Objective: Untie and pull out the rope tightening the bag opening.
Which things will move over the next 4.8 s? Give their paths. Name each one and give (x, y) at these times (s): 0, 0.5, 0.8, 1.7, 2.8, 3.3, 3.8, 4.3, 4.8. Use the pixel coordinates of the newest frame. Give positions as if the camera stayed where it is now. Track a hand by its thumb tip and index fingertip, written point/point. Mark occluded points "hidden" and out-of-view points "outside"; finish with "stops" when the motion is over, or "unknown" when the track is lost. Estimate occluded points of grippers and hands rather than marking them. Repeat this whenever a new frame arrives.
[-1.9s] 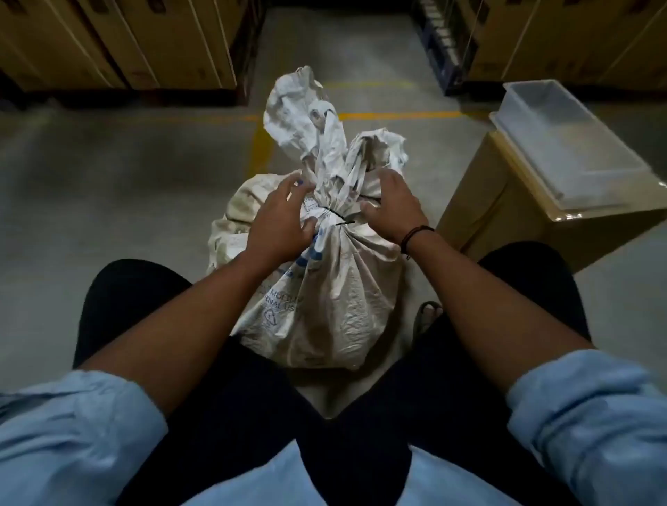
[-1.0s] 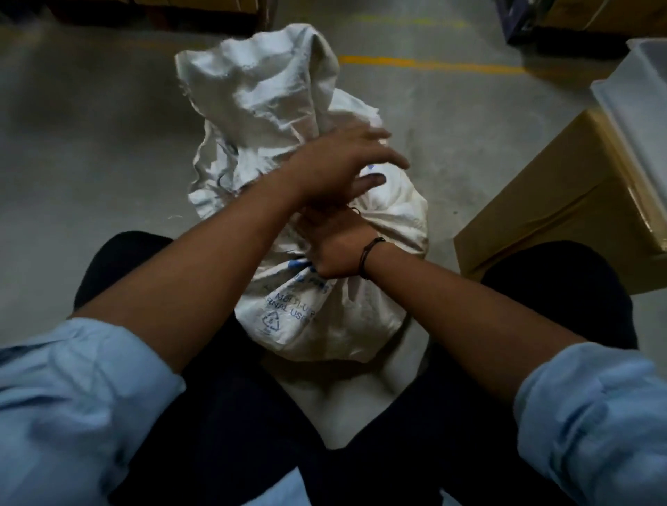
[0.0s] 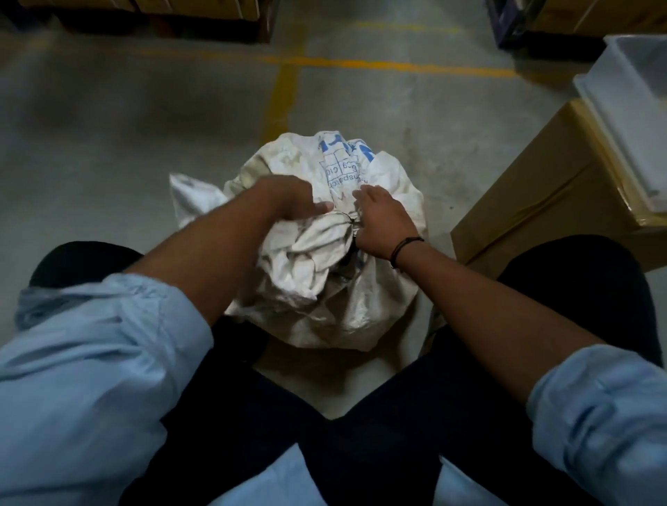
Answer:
white woven sack with blue print: (318, 240) (317, 247) (321, 246) (326, 248) stops
thin black rope tie: (350, 219) (353, 240) (365, 246) (353, 224) (363, 227) (354, 236) (358, 239) (356, 245) (352, 233)
left hand: (333, 203)/(297, 211) (336, 231)/(321, 228) (341, 226)/(347, 226) (358, 246)/(342, 232) (355, 226)/(344, 224) (346, 231)/(338, 232) (338, 240)/(333, 237) (335, 270)/(333, 234) (312, 254)/(332, 235)
right hand: (359, 230)/(360, 198) (378, 238)/(380, 236) (369, 242)/(367, 244) (370, 226)/(367, 231) (366, 231)/(367, 236) (377, 249)/(353, 244) (354, 247)/(352, 245) (348, 251)/(351, 243) (348, 245)/(354, 240)

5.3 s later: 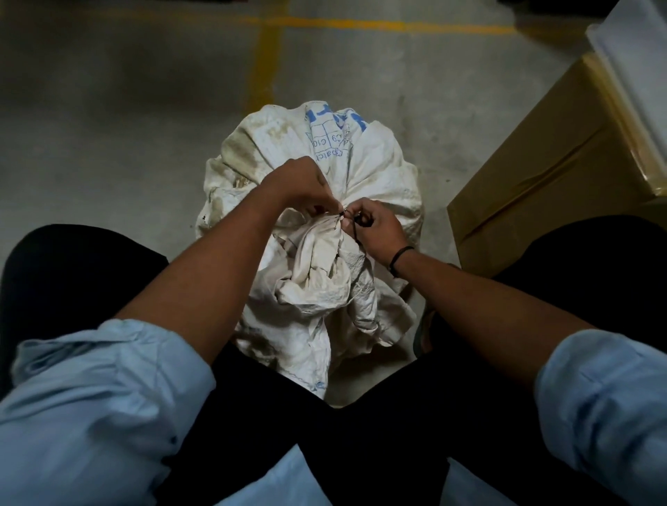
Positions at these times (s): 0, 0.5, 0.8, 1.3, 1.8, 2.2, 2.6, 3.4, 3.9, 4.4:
left hand: (339, 212)/(327, 208) (340, 218)/(322, 203) (343, 216)/(326, 195) (332, 223)/(322, 221) (340, 221)/(325, 218) (347, 224)/(329, 212) (342, 222)/(329, 218) (349, 217)/(333, 204) (337, 219)/(326, 218) (333, 216)/(324, 216)
right hand: (341, 220)/(347, 220) (343, 228)/(345, 225) (342, 229)/(346, 225) (341, 223)/(348, 230) (349, 228)/(347, 229) (346, 224)/(347, 230) (347, 224)/(347, 228) (342, 226)/(343, 232) (360, 239)/(349, 235) (342, 236)/(343, 232)

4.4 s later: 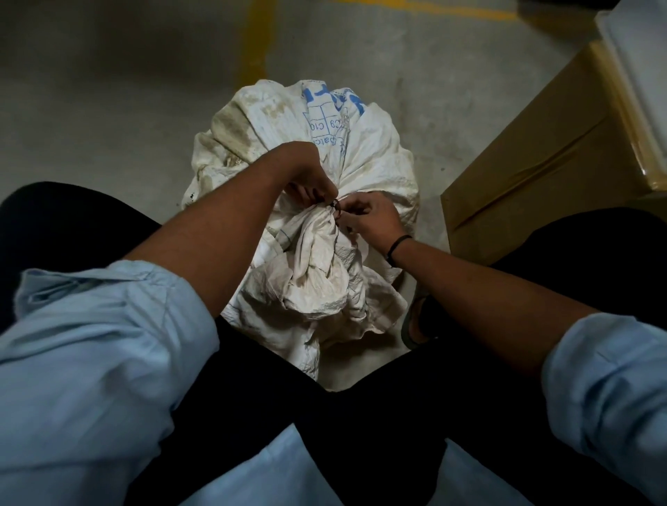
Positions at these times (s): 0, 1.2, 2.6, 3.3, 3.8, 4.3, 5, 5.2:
white woven sack with blue print: (306, 217) (307, 217) (310, 218) (309, 220) (318, 233) stops
thin black rope tie: (336, 208) (344, 201) (340, 204) (335, 199) (350, 150) (356, 123) (483, 51) outside
left hand: (330, 199)/(320, 197) (335, 207)/(319, 200) (339, 205)/(320, 196) (321, 200)/(326, 197) (345, 156)/(345, 155) (358, 88)/(358, 90) outside outside
right hand: (338, 219)/(340, 215) (339, 215)/(344, 217) (352, 216)/(352, 214) (341, 203)/(338, 199) (357, 150)/(353, 149) (357, 124)/(354, 129) (484, 113)/(482, 124) (613, 80)/(606, 76)

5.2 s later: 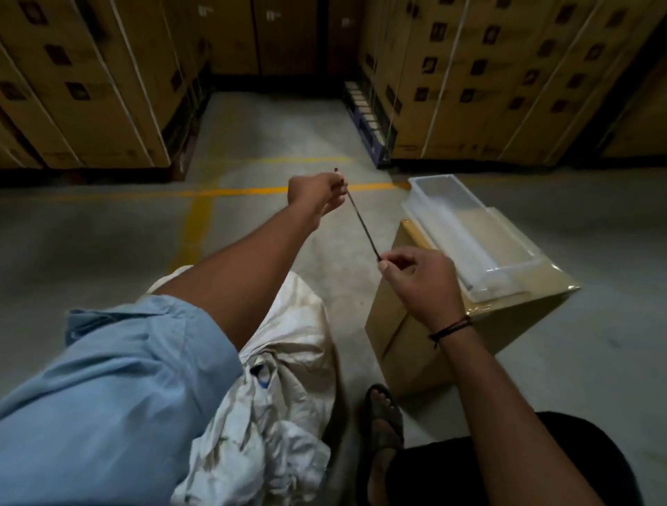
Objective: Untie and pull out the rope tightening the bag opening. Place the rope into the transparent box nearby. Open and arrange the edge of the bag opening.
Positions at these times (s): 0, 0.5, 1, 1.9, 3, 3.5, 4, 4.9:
white woven sack with blue print: (269, 391) (269, 391) (269, 391) (269, 391) (185, 413) (184, 358) (206, 358) (196, 362)
thin black rope tie: (360, 217) (459, 218) (451, 244) stops
left hand: (340, 180)/(341, 183) (444, 185)/(438, 189) (439, 175)/(439, 176) (155, 409)/(160, 403) (192, 336)/(198, 331) (239, 396)/(252, 349) (200, 310)/(202, 293) (155, 288)/(110, 258)
right hand: (383, 264)/(380, 260) (497, 227)/(490, 227) (486, 232)/(480, 231) (196, 369)/(206, 370) (209, 348)/(230, 356) (245, 255)/(238, 273) (225, 364)/(212, 321) (223, 320)/(226, 280)

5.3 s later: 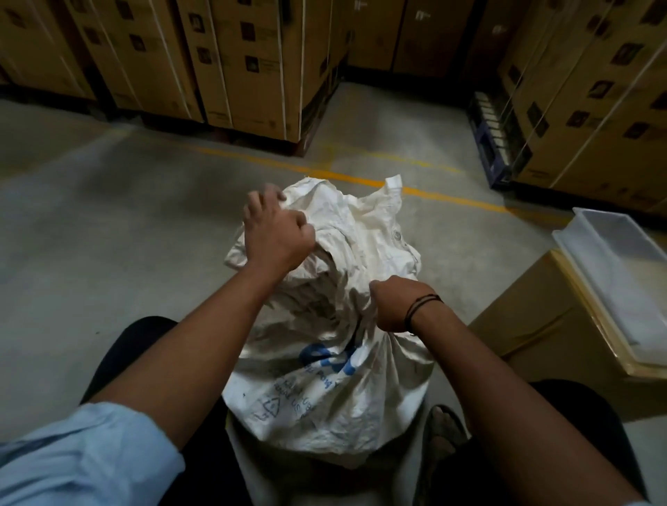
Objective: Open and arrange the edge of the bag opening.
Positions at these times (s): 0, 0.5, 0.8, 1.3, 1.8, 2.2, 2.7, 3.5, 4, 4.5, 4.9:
white woven sack with blue print: (328, 323) (334, 325) (333, 325) (339, 329) (336, 329) (332, 330) (339, 324) (340, 319) (343, 325) (340, 324) (348, 317)
left hand: (305, 228)/(302, 233) (335, 241)/(324, 220) (337, 242)/(330, 234) (366, 277)/(372, 259) (382, 256)/(367, 275) (373, 285)/(374, 275) (382, 244)/(378, 246) (368, 257)/(345, 268) (351, 274)/(364, 241) (336, 270)/(344, 241) (359, 273)/(382, 250)
right hand: (383, 307)/(380, 299) (381, 253)/(376, 221) (375, 262)/(370, 233) (406, 246)/(399, 217) (416, 220)/(409, 222) (386, 241)/(364, 220) (395, 242)/(399, 239) (398, 234)/(421, 232) (381, 285)/(360, 227) (434, 259)/(436, 244) (393, 287)/(411, 247)

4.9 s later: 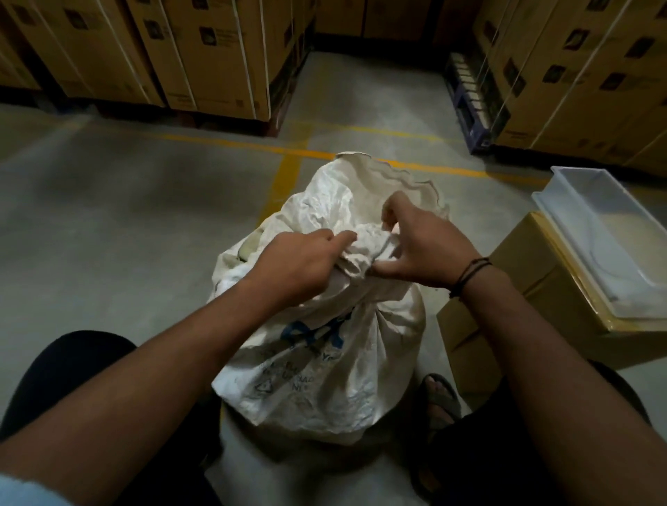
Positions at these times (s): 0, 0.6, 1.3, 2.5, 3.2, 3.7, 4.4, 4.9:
white woven sack with blue print: (325, 303) (327, 300) (324, 295) (316, 297) (308, 304) (308, 303) (305, 312) (315, 296)
left hand: (333, 255)/(356, 229) (295, 303)/(319, 258) (331, 286)/(356, 250) (323, 260)/(337, 235) (347, 297)/(344, 244) (290, 239)/(353, 234) (325, 300)/(334, 267) (295, 247)/(332, 232)
right hand: (370, 267)/(385, 223) (393, 281)/(402, 266) (351, 287)/(357, 272) (342, 289)/(339, 219) (350, 269)/(343, 239) (373, 265)/(389, 248) (376, 321)/(341, 261) (393, 245)/(415, 253)

